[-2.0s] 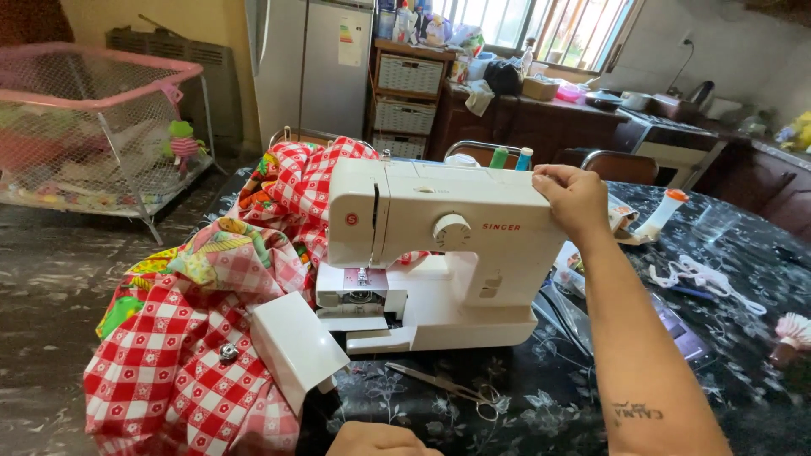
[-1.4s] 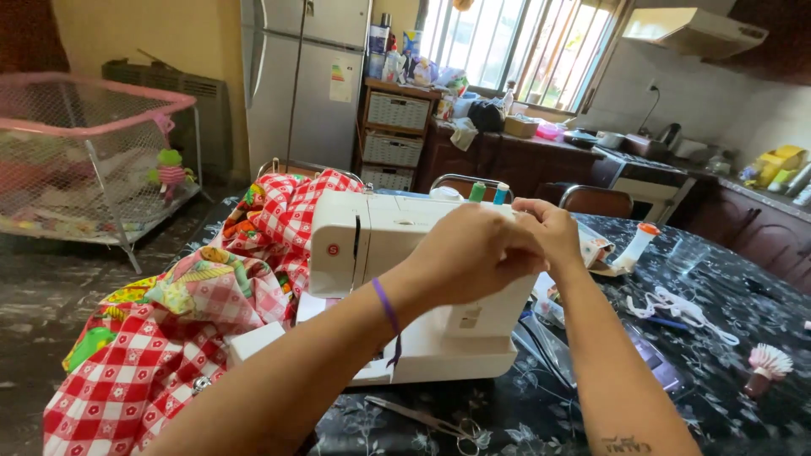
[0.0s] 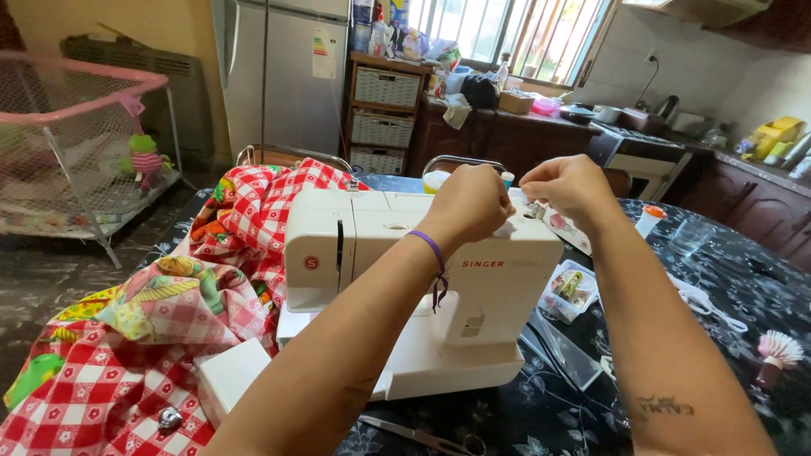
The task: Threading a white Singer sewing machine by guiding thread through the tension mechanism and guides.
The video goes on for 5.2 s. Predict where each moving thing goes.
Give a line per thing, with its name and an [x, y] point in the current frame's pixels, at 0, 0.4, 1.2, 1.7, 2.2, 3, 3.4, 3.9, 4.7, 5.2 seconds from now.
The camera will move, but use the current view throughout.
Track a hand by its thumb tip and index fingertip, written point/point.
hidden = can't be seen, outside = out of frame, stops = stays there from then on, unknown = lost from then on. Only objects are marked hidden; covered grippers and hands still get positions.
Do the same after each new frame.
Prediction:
thin red thread: [514, 194] [513, 204] [513, 205] [517, 207] [521, 209] [519, 209] [521, 212] hidden hidden hidden
left hand: [507, 206]/[508, 203] [504, 206]/[502, 209] [504, 208]/[503, 208] [501, 206]/[496, 208] [508, 206]/[496, 204] [503, 207]/[496, 209] [506, 212]/[504, 213] [485, 232]/[482, 238] [413, 423]/[408, 424] [410, 427]/[408, 428]
right hand: [526, 191]/[523, 183] [530, 199]/[525, 187] [520, 206]/[531, 188] [548, 205]/[563, 192] [551, 206]/[566, 195] [554, 208]/[567, 201] [559, 209]/[572, 203] [589, 258]/[605, 250] [513, 401]/[527, 401] [500, 403]/[513, 405]

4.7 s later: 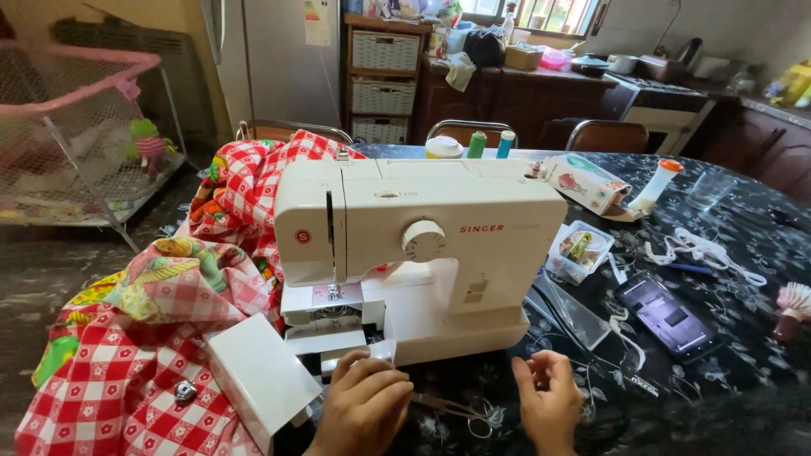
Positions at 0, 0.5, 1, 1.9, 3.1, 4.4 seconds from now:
right hand: [518, 361]/[532, 361] [505, 364]/[519, 365] [505, 363]/[517, 368] stops

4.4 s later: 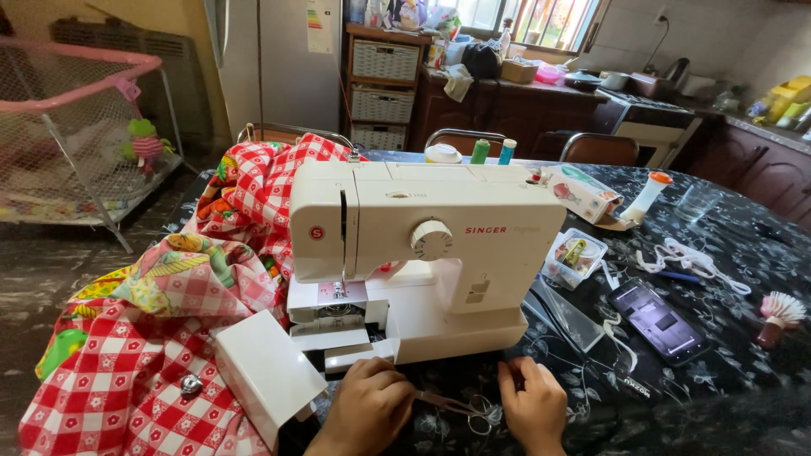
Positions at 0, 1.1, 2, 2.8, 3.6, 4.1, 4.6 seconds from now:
left hand: [414, 391]/[413, 395] [403, 381]/[407, 364] [402, 378]/[404, 346] stops
right hand: [504, 367]/[511, 374] [474, 361]/[483, 350] [462, 368]/[479, 329] stops

